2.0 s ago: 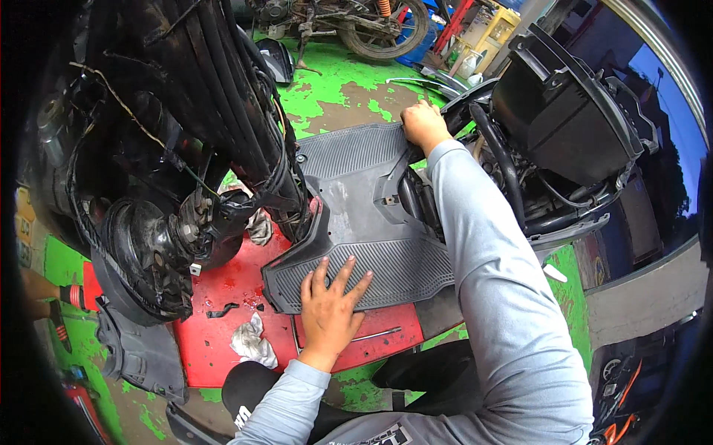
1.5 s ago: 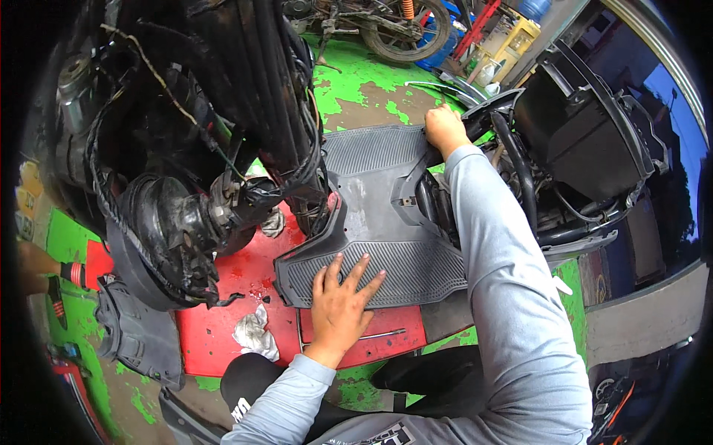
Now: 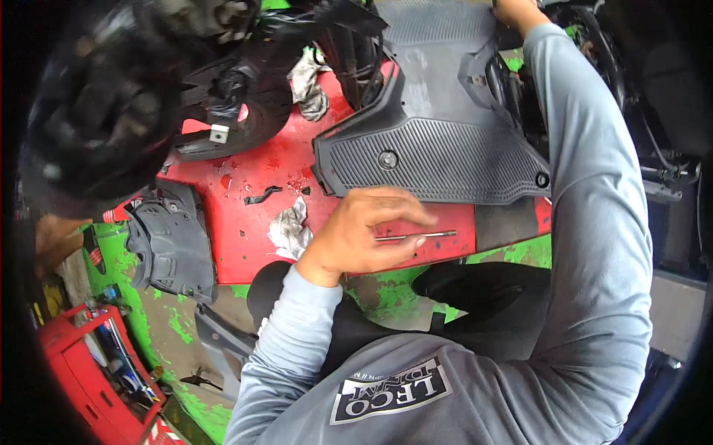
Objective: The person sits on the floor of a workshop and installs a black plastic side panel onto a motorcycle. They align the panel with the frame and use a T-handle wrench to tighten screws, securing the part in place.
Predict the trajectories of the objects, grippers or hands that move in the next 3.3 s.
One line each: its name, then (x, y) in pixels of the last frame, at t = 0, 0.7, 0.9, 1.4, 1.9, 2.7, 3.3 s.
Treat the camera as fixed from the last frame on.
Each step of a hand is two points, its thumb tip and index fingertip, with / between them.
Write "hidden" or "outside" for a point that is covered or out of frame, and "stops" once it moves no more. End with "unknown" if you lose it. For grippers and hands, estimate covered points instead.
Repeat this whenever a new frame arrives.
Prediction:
metal T-handle wrench: (390, 238) (389, 235) (352, 239) (436, 286) (642, 255) (611, 159) (621, 171)
left hand: (415, 240)/(429, 220) (386, 238)/(385, 230) (396, 243)/(400, 229) (449, 312)/(465, 294) (414, 326)/(396, 279) (525, 196)/(539, 161) (590, 186)/(586, 163)
right hand: (500, 7)/(502, 9) (528, 21)/(531, 12) (470, 222)/(485, 201) (465, 313)/(465, 283) (616, 279)/(618, 245) (617, 179)/(623, 167) (616, 165)/(621, 153)

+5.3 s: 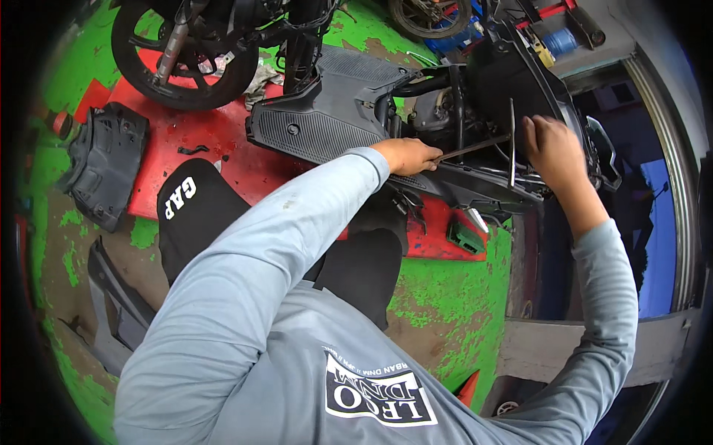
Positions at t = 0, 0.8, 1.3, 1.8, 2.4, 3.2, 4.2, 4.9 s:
metal T-handle wrench: (477, 147) (473, 163) (472, 156) (466, 155) (482, 156) (478, 152) (480, 153) (469, 150)
left hand: (437, 169)/(437, 161) (372, 185)/(394, 161) (370, 186)/(395, 163) (370, 186)/(394, 164) (469, 167)/(464, 162) (465, 164)/(460, 165) (457, 164)/(455, 167) (451, 167)/(453, 163)
right hand: (522, 130)/(523, 126) (506, 130)/(522, 136) (518, 170)/(508, 116) (501, 160)/(520, 136) (509, 122)/(515, 149) (514, 120)/(520, 119) (518, 170)/(505, 128) (495, 140)/(506, 140)

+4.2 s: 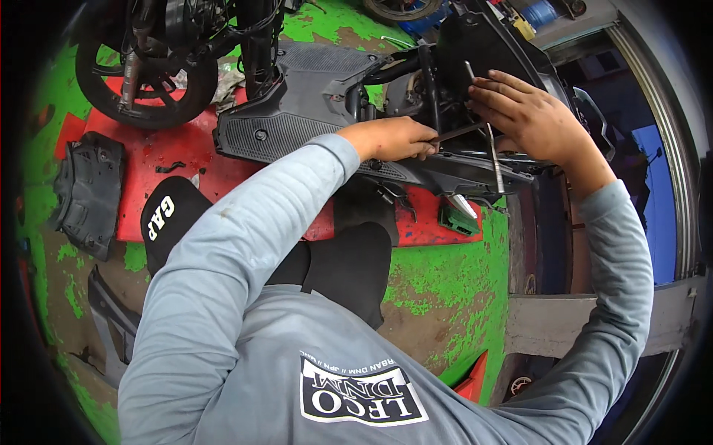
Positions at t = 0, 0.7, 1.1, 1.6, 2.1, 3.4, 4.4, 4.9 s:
metal T-handle wrench: (455, 133) (442, 132) (447, 129) (450, 136) (441, 128) (328, 90) (273, 91) (283, 82)
left hand: (431, 148)/(430, 151) (426, 152)/(427, 147) (421, 148)/(428, 145) (420, 154)/(427, 152) (419, 152)/(423, 150) (313, 109)/(322, 103) (273, 120)/(275, 114) (275, 111)/(283, 103)
right hand: (498, 149)/(478, 104) (469, 118)/(481, 117) (484, 139)/(463, 99) (490, 126)/(469, 94) (495, 95)/(497, 79) (386, 65)/(377, 49) (283, 74)/(264, 29) (292, 41)/(314, 21)

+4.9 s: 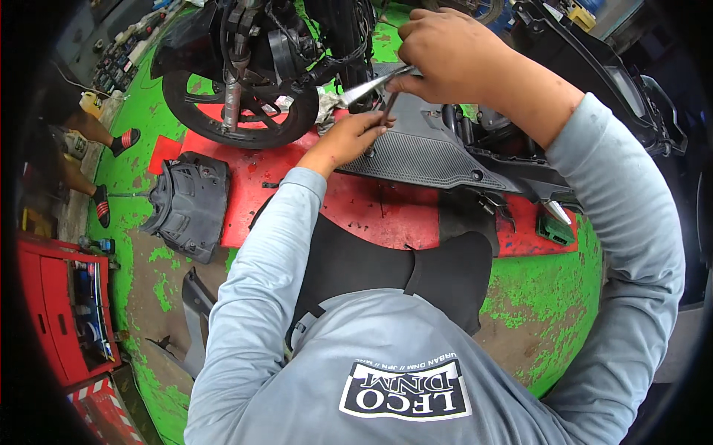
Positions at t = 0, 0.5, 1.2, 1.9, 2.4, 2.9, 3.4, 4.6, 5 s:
metal T-handle wrench: (389, 105) (392, 95) (402, 97) (408, 95) (417, 99) (391, 102) (397, 97) (387, 100) (497, 106)
left hand: (383, 130)/(388, 122) (392, 122)/(398, 110) (396, 126)/(400, 121) (400, 126)/(403, 124) (402, 129)/(406, 126) (391, 125)/(394, 125) (374, 35)/(384, 33) (401, 31)/(400, 40) (481, 142)/(483, 135)
right hand: (396, 69)/(409, 50) (436, 69)/(375, 48) (400, 89)/(425, 67) (418, 47)/(451, 62) (430, 51)/(451, 48) (398, 82)/(427, 73) (401, 64)/(428, 75) (389, 53)/(394, 79) (533, 90)/(528, 74)

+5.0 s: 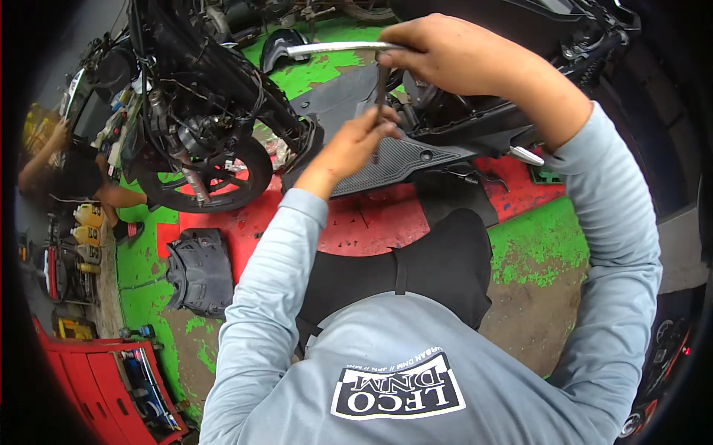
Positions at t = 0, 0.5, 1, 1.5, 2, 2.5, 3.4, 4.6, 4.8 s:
metal T-handle wrench: (381, 89) (444, 93) (443, 93) (446, 95) (454, 106) (451, 105) (429, 142) (672, 234) (670, 231)
left hand: (393, 128)/(395, 119) (445, 124)/(442, 121) (443, 126)/(442, 122) (404, 66)/(414, 52) (455, 49)/(456, 51) (468, 53)/(463, 59) (412, 118)/(420, 132) (651, 40)/(651, 32) (632, 13)/(628, 1)
right hand: (388, 57)/(386, 43) (455, 69)/(442, 53) (461, 71)/(452, 59) (449, 68)/(470, 77) (448, 78)/(463, 114) (452, 68)/(459, 92) (459, 161)/(469, 192) (680, 241)/(675, 258) (677, 241)/(672, 254)

